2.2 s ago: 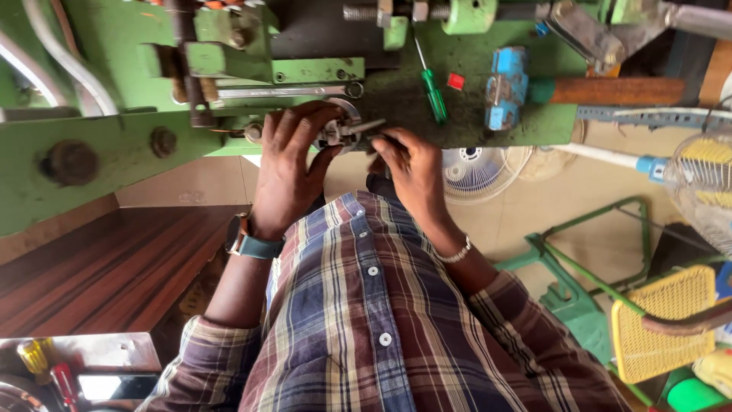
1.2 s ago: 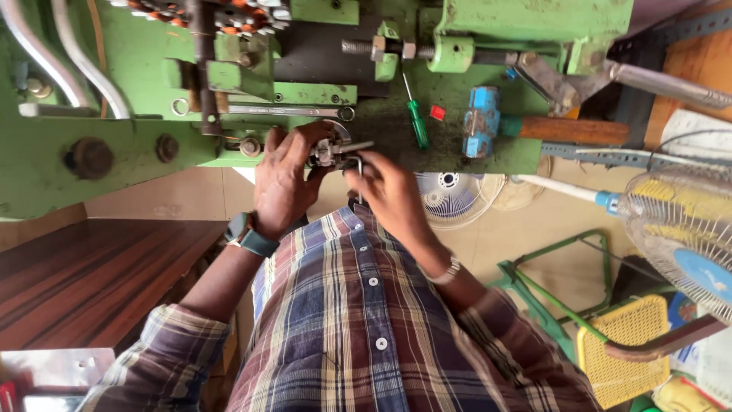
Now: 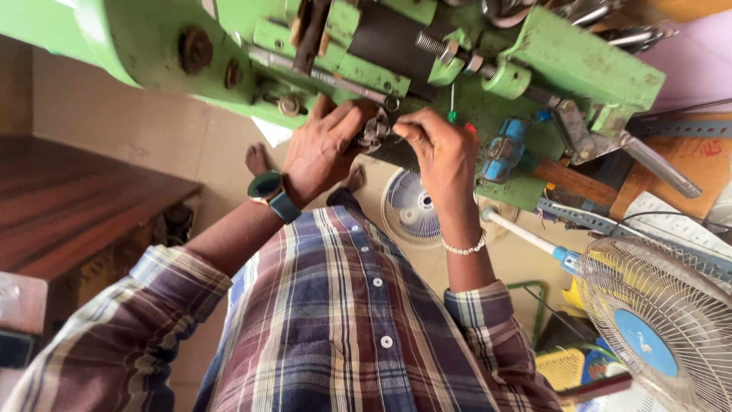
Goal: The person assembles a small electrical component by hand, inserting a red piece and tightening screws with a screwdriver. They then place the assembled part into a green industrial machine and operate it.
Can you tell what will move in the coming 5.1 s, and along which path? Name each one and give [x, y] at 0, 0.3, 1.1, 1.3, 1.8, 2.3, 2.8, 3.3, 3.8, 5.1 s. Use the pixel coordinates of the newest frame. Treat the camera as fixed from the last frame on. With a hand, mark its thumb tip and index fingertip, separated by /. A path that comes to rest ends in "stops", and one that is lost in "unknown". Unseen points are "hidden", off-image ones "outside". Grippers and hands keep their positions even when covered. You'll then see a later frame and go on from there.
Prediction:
round metal winding die: [373, 128] [374, 132] [384, 141] [379, 141] [382, 143] [381, 145] [383, 149] [379, 151] [380, 139] [377, 136]
L-shaped Allen key: [395, 129] [405, 129] [434, 136] [432, 138] [422, 143] [419, 133] [426, 130] [429, 123] [417, 176] [409, 173]
left hand: [360, 145]/[368, 116] [367, 149]/[374, 111] [384, 169]/[389, 119] [377, 163]/[384, 120] [380, 165]/[390, 128] [380, 166]/[392, 135] [375, 169]/[392, 141] [368, 168]/[388, 142] [375, 167]/[387, 129] [379, 157]/[382, 121]
right hand: [398, 126]/[406, 119] [397, 131]/[401, 120] [427, 138]/[431, 128] [427, 141]/[432, 131] [418, 147]/[425, 136] [416, 135]/[421, 127] [425, 112]/[433, 130] [428, 157]/[418, 144] [427, 166]/[416, 165] [396, 185]/[406, 147]

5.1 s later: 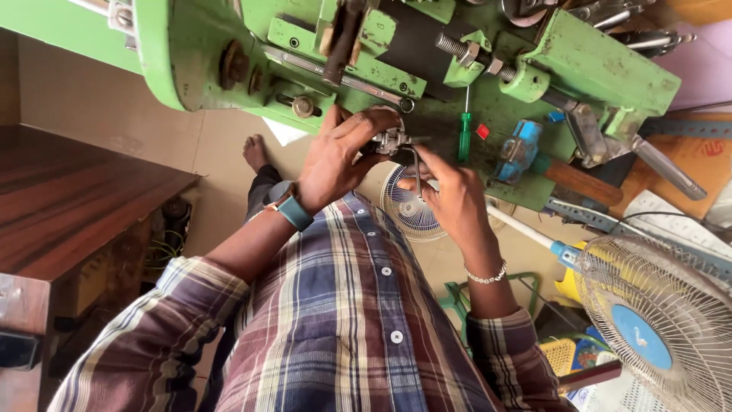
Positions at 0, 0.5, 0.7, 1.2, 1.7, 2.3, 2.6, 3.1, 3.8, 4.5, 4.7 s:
round metal winding die: [388, 135] [387, 140] [387, 142] [386, 151] [391, 148] [396, 148] [406, 140] [409, 145] [405, 149] [401, 151] [403, 156]
L-shaped Allen key: [417, 172] [413, 175] [415, 168] [429, 178] [424, 163] [454, 172] [464, 143] [457, 153] [441, 146] [444, 140] [476, 155]
left hand: [389, 157]/[395, 120] [384, 160]/[396, 122] [385, 161]/[397, 126] [381, 166]/[400, 132] [386, 166]/[402, 127] [390, 172]/[409, 127] [408, 170]/[412, 132] [406, 172]/[412, 120] [402, 175]/[421, 141] stops
right hand: [404, 185]/[415, 144] [394, 192]/[412, 131] [401, 177]/[417, 136] [412, 185]/[416, 146] [424, 164]/[423, 142] [473, 169]/[475, 159] [458, 144]/[464, 133] [449, 154]/[459, 144] [440, 149]/[447, 141] [443, 132]/[446, 145] [494, 138]/[477, 145]

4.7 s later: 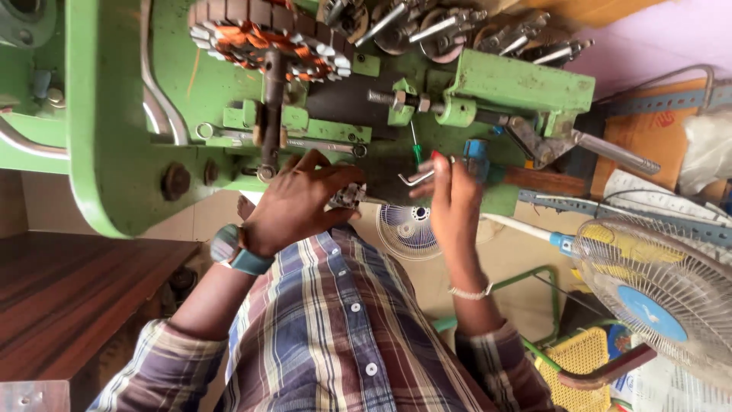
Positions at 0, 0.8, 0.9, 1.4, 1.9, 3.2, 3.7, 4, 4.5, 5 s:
round metal winding die: [349, 195] [323, 234] [313, 236] [292, 240] [297, 246] [309, 255] [312, 256] [318, 258] [314, 250] [297, 242]
L-shaped Allen key: [416, 180] [373, 159] stops
green-handled screwdriver: [417, 150] [454, 158] [458, 171] [465, 251] [366, 256] [363, 270] [359, 281] [371, 263] [353, 267] [446, 163]
left hand: [351, 213]/[359, 176] [291, 190]/[330, 198] [281, 192]/[326, 198] [318, 235]/[316, 206] [288, 215]/[311, 211] [283, 206]/[323, 215] [288, 206]/[326, 217] [296, 208]/[332, 219] [286, 209]/[316, 210] [258, 212]/[282, 202]
right hand: [428, 161]/[417, 169] [449, 167]/[469, 148] [456, 177]/[467, 156] [431, 255]/[476, 233] [344, 268]/[377, 252] [341, 288]/[387, 249] [343, 300]/[359, 288] [348, 284]/[363, 271] [324, 289]/[342, 267] [419, 182]/[454, 142]

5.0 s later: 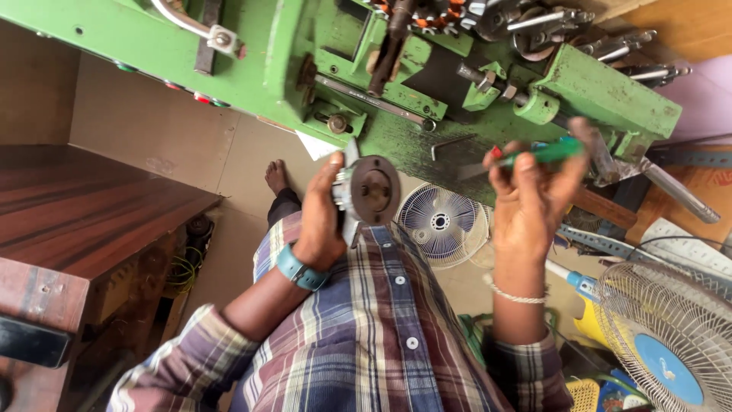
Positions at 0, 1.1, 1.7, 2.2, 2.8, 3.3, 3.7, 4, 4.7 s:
round metal winding die: [369, 190] [683, 391] outside outside outside outside stops
copper-wound stator on shaft: [417, 11] [417, 11] [417, 11] [417, 11] [417, 11] [429, 55] [423, 68] [434, 67] [417, 72]
left hand: [337, 155]/[357, 154] [432, 386]/[438, 376] [239, 130]/[250, 141] [332, 23]/[366, 16] [308, 48]/[329, 42] [373, 70]/[389, 53] [389, 73]/[414, 51] [401, 90]/[406, 90] [381, 90]/[392, 72]
right hand: [506, 163]/[550, 135] [536, 269]/[540, 191] outside outside outside [459, 74]/[470, 12] [445, 89]/[447, 37] [436, 70]/[465, 22] [432, 85]/[485, 11]

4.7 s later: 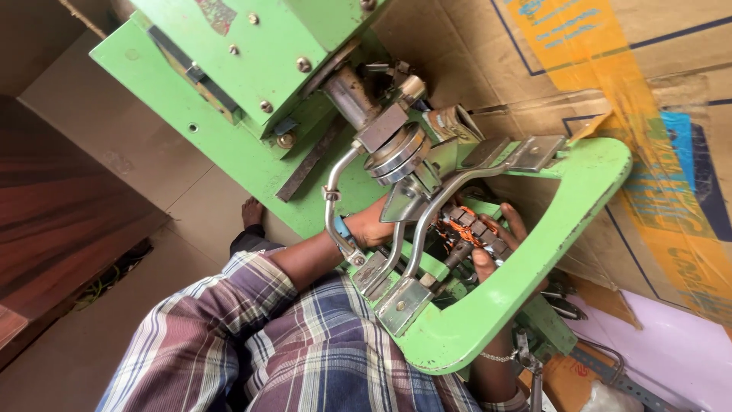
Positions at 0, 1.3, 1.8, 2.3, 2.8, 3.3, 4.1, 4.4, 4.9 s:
copper-wound stator on shaft: [474, 233] [511, 182] [511, 182] [511, 182] [489, 199] [484, 239] [460, 206] [464, 208] [451, 213]
steel clamp lever handle: [536, 389] [563, 373] [538, 390] [534, 394] [529, 399] [524, 404] stops
curved steel flyer arm: [332, 195] [332, 195] [332, 195] [368, 143] [368, 156] [373, 163] [338, 196] stops
left hand: [426, 206]/[435, 194] [380, 163]/[396, 170] [364, 134]/[364, 133] [381, 214]/[396, 205] [381, 211]/[404, 203] [389, 212]/[396, 187] [244, 195]/[230, 180] [252, 192]/[232, 169] [292, 243]/[297, 222]
right hand: [479, 246]/[525, 217] [594, 373]/[586, 371] [541, 399]/[519, 388] [566, 236]/[577, 225] [473, 192]/[490, 166] [526, 227]/[513, 198] [533, 215]/[519, 202] [532, 209]/[522, 188] [502, 185]/[496, 169]

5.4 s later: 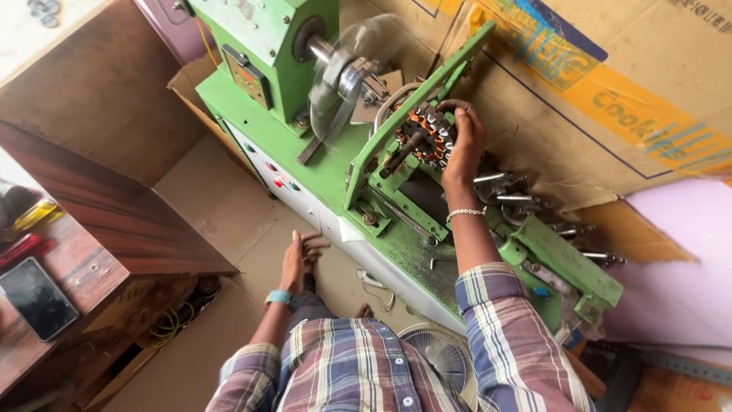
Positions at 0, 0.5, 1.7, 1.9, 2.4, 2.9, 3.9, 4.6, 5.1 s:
copper-wound stator on shaft: [427, 134] [426, 136] [432, 128] [429, 125] [428, 131] [501, 161] [478, 144] [432, 132] [429, 137]
left hand: [298, 232]/[321, 236] [283, 341]/[280, 340] [284, 335]/[282, 335] [283, 336]/[282, 335] [289, 327]/[287, 325] [292, 319]/[291, 318] [302, 336]/[300, 332] [295, 351]/[293, 348] [302, 347]/[297, 343]
right hand: [463, 111]/[446, 110] [470, 112]/[450, 120] [474, 104]/[457, 118] [473, 103]/[456, 116] [474, 103]/[461, 117] [534, 151]/[527, 147] [516, 127]/[507, 125] [474, 107]/[454, 117] [473, 112]/[461, 131]

